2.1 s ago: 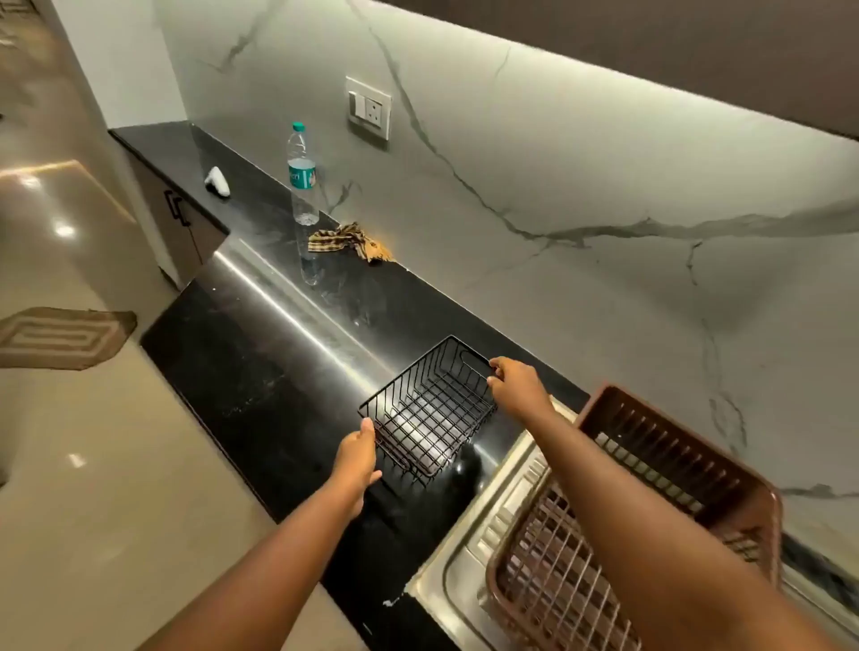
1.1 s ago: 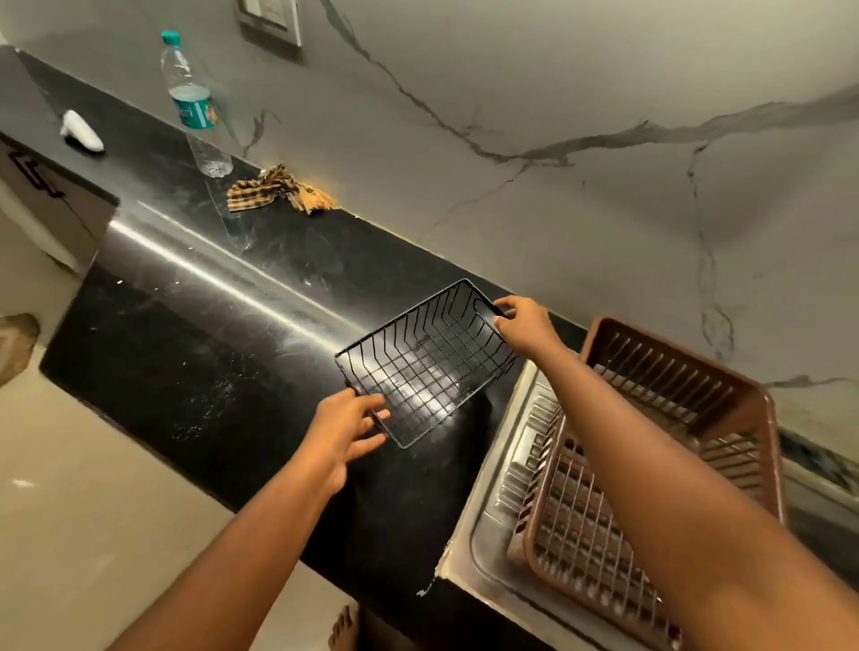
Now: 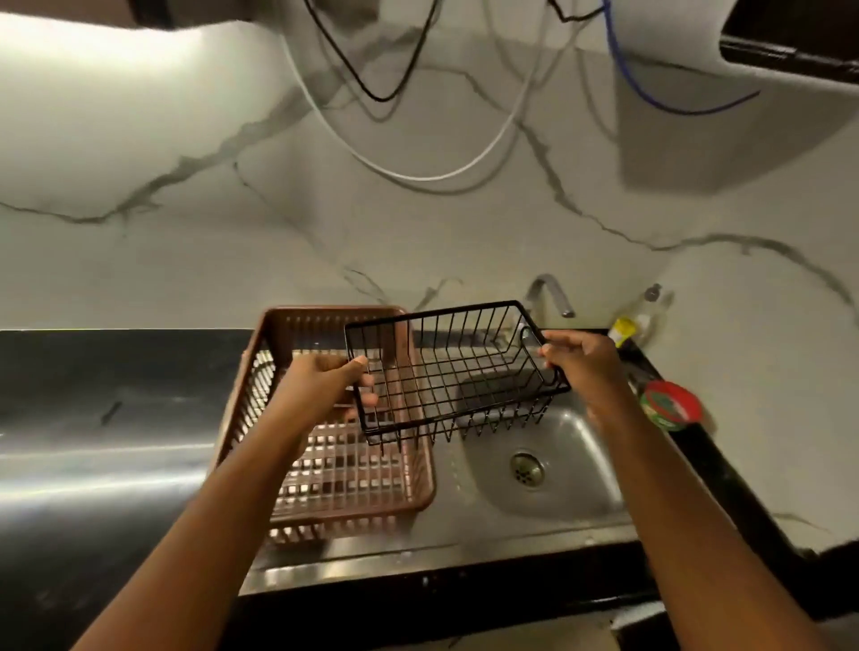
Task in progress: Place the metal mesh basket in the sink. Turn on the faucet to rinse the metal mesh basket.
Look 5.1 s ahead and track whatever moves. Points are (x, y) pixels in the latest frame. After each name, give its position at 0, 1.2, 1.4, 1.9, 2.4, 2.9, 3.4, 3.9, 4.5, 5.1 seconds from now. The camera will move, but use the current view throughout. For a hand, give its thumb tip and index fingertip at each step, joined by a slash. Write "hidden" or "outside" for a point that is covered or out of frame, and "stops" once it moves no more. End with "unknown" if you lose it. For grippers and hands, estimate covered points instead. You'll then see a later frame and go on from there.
black wire mesh basket: (456, 372) (562, 442) (558, 445) (541, 446) stops
left hand: (361, 359)/(369, 374) (518, 443)/(522, 443) (519, 445)/(520, 444) (508, 448)/(509, 441) (502, 456)/(500, 451) (502, 456)/(504, 446) (511, 451)/(494, 443) (536, 367)/(523, 355) (543, 335)/(534, 333) (536, 337)/(530, 332)
right hand: (544, 352)/(543, 338) (633, 442)/(631, 426) (616, 441)/(619, 428) (601, 446)/(597, 423) (600, 452)/(599, 430) (592, 452)/(592, 428) (593, 453)/(591, 428) (590, 407)/(584, 389) (593, 389)/(587, 375) (578, 372)/(572, 361)

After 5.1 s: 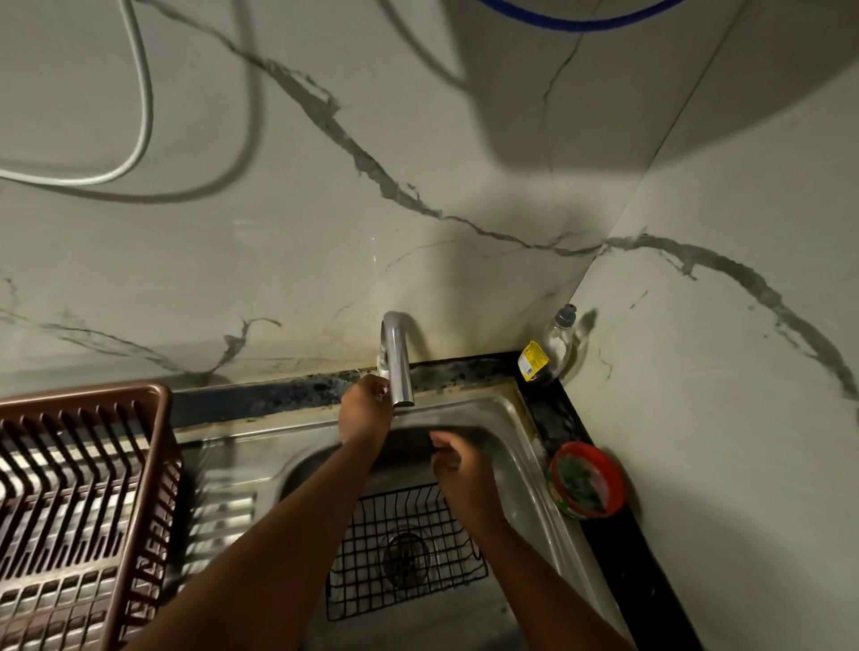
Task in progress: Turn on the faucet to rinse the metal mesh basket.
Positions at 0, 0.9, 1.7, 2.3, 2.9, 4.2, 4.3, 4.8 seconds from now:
black wire mesh basket: (403, 550) (403, 550) (403, 550) (402, 536) (376, 522) (413, 484) (414, 481) (410, 490)
left hand: (388, 396)/(382, 385) (378, 387)/(376, 384) (343, 510)/(337, 504) (339, 582)/(330, 553) (336, 590)/(343, 590) (365, 446)/(396, 442) (366, 448)/(398, 443) (360, 457)/(392, 450)
right hand: (437, 456)/(433, 435) (393, 431)/(398, 383) (422, 501)/(413, 494) (483, 553)/(468, 521) (453, 499)/(433, 478) (497, 484)/(495, 476) (534, 487)/(529, 480) (570, 482)/(575, 468)

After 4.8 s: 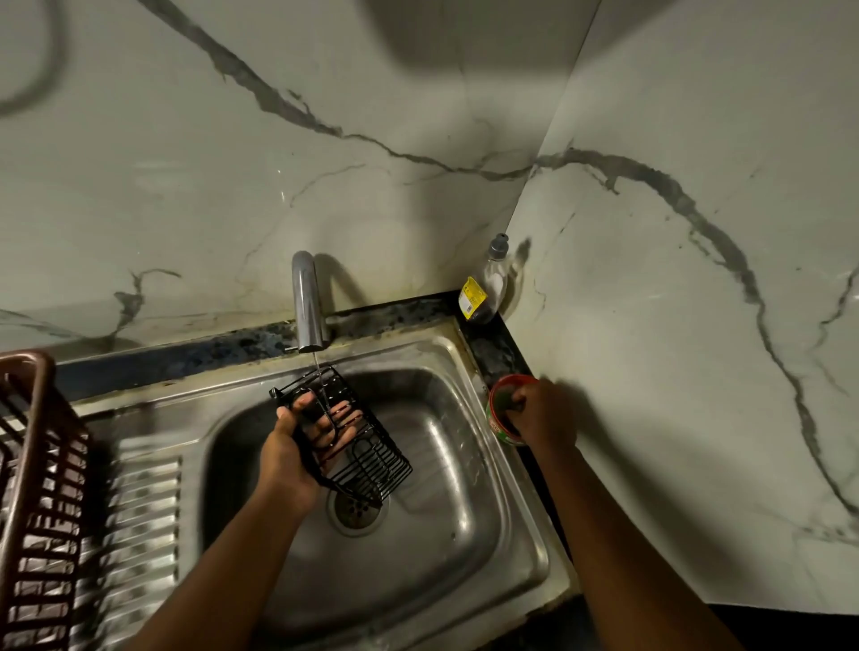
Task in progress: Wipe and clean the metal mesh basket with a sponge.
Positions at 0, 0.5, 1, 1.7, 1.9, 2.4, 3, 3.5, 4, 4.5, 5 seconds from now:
black wire mesh basket: (342, 436) (368, 433) (398, 435) (311, 481) (318, 469) (318, 474) (309, 456) (302, 449) (293, 466) (320, 478) (302, 485)
green sponge: (507, 404) (507, 396) (506, 387) (302, 410) (317, 385) (308, 406) (331, 407) (304, 457) (324, 448) (332, 441) (303, 429)
left hand: (285, 409)/(319, 398) (316, 403)/(348, 395) (353, 403)/(386, 399) (279, 420)/(318, 425) (291, 415)/(330, 413) (294, 427)/(329, 421) (282, 412)/(317, 403) (265, 420)/(309, 409) (232, 447)/(273, 423) (226, 463)/(273, 458) (216, 470)/(256, 479)
right hand: (507, 412)/(512, 399) (505, 402)/(502, 390) (515, 381)/(517, 381) (305, 425)/(294, 414) (333, 381)/(318, 373) (323, 427)/(302, 410) (346, 431)/(328, 415) (312, 487)/(293, 472) (344, 470)/(327, 457) (353, 453)/(341, 423) (316, 438)/(306, 414)

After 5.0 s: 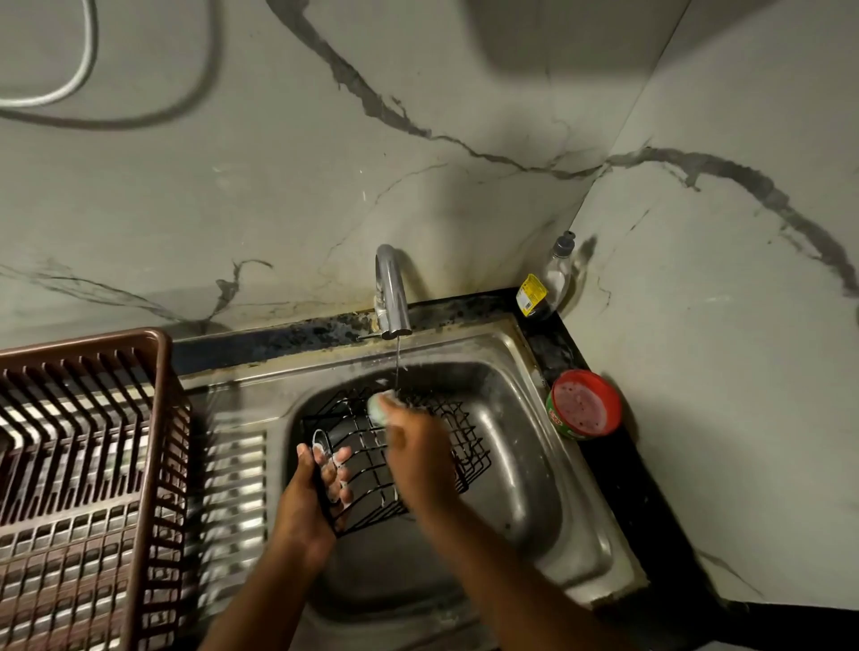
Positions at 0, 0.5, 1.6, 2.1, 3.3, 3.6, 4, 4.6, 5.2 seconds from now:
black wire mesh basket: (389, 456) (392, 460) (385, 455) (383, 454) (400, 485) (399, 463) (388, 471) (424, 470) (420, 489)
green sponge: (383, 408) (444, 399) (451, 424) (412, 442) (478, 451) (479, 440) (466, 447) (531, 393) (442, 444)
left hand: (309, 440)/(345, 450) (309, 447)/(322, 468) (300, 449)/(312, 464) (297, 446)/(314, 447) (310, 442)/(361, 474) (319, 396)/(353, 436) (338, 389)/(361, 418) (336, 414)/(359, 437) (341, 425)/(363, 451)
right hand: (396, 417)/(386, 394) (457, 407)/(452, 393) (474, 443)/(458, 416) (455, 459)/(425, 431) (488, 443)/(465, 447) (501, 437)/(475, 435) (478, 443)/(456, 441) (534, 421)/(528, 404) (455, 461)/(437, 429)

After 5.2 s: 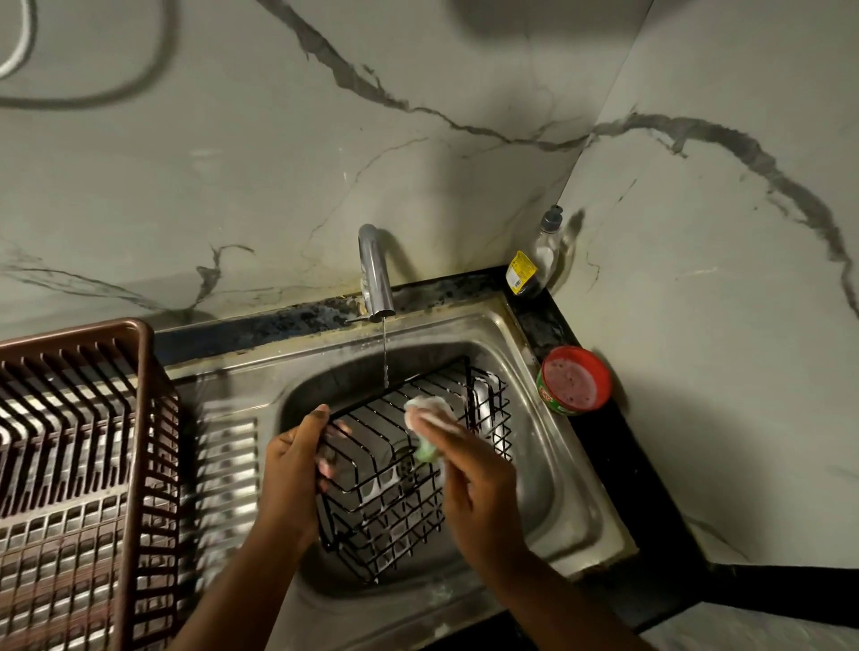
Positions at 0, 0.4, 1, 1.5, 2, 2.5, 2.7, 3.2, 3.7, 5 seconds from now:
black wire mesh basket: (409, 470) (409, 474) (395, 476) (395, 473) (391, 478) (386, 485) (389, 475) (388, 474) (396, 457) (406, 445)
green sponge: (428, 424) (461, 388) (447, 400) (368, 437) (428, 392) (411, 403) (356, 437) (361, 437) (463, 407) (470, 378)
left hand: (327, 409)/(350, 434) (341, 411)/(365, 437) (343, 421)/(367, 455) (339, 423)/(363, 455) (338, 420)/(369, 456) (311, 407)/(378, 443) (319, 411)/(374, 450) (338, 412)/(363, 450) (316, 422)/(324, 464) (375, 398)/(364, 443)
right hand: (442, 441)/(422, 410) (488, 396)/(468, 374) (475, 402)/(454, 388) (389, 459)/(358, 444) (456, 395)/(439, 380) (428, 400)/(417, 389) (387, 439)/(365, 420) (398, 441)/(369, 426) (477, 418)/(468, 422) (488, 386)/(475, 372)

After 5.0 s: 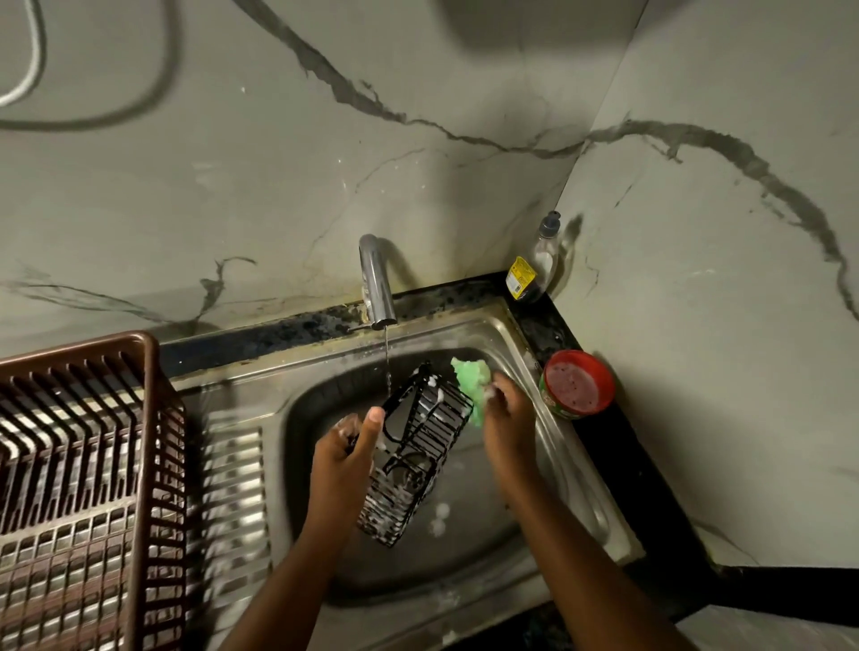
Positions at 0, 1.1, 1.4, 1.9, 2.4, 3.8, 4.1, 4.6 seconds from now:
black wire mesh basket: (409, 454) (406, 477) (406, 475) (395, 443) (396, 454) (402, 480) (388, 504) (402, 504)
green sponge: (471, 385) (438, 382) (371, 439) (385, 413) (384, 446) (463, 394) (412, 407) (415, 408)
left hand: (377, 408)/(368, 453) (347, 406)/(371, 440) (347, 393)/(370, 437) (334, 362)/(358, 399) (335, 381)/(357, 417) (364, 375)/(422, 420) (339, 370)/(432, 428) (367, 385)/(423, 402)
right hand: (490, 393)/(477, 378) (459, 388)/(435, 367) (392, 453)/(362, 435) (418, 410)/(392, 405) (401, 466)/(383, 452) (487, 393)/(474, 374) (445, 429)/(424, 395) (444, 407)/(418, 386)

